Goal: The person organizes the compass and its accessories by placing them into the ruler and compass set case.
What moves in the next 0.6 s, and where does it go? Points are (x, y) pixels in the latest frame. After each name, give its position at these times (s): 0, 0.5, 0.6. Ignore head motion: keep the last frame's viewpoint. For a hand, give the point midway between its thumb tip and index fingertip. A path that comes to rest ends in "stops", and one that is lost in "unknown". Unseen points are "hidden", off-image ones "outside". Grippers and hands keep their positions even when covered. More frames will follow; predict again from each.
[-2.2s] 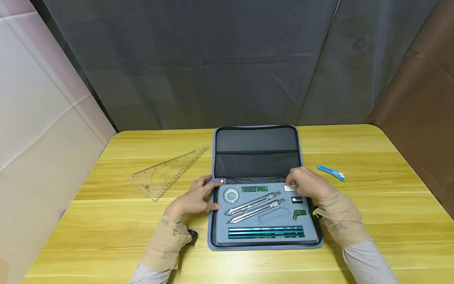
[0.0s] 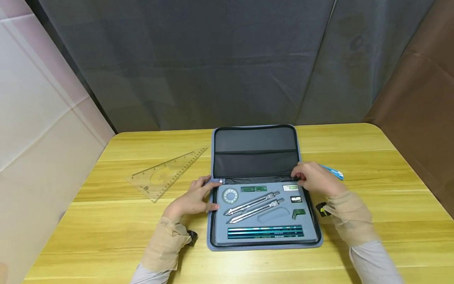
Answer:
right hand: (286, 179) (305, 170) (307, 170)

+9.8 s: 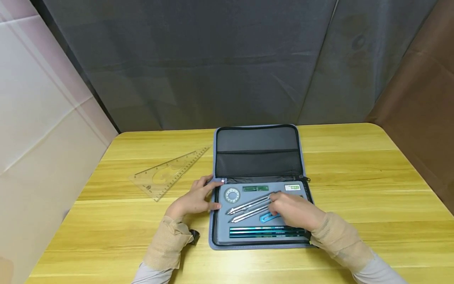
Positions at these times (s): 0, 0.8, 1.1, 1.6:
right hand: (270, 211) (266, 208) (277, 178) (287, 155)

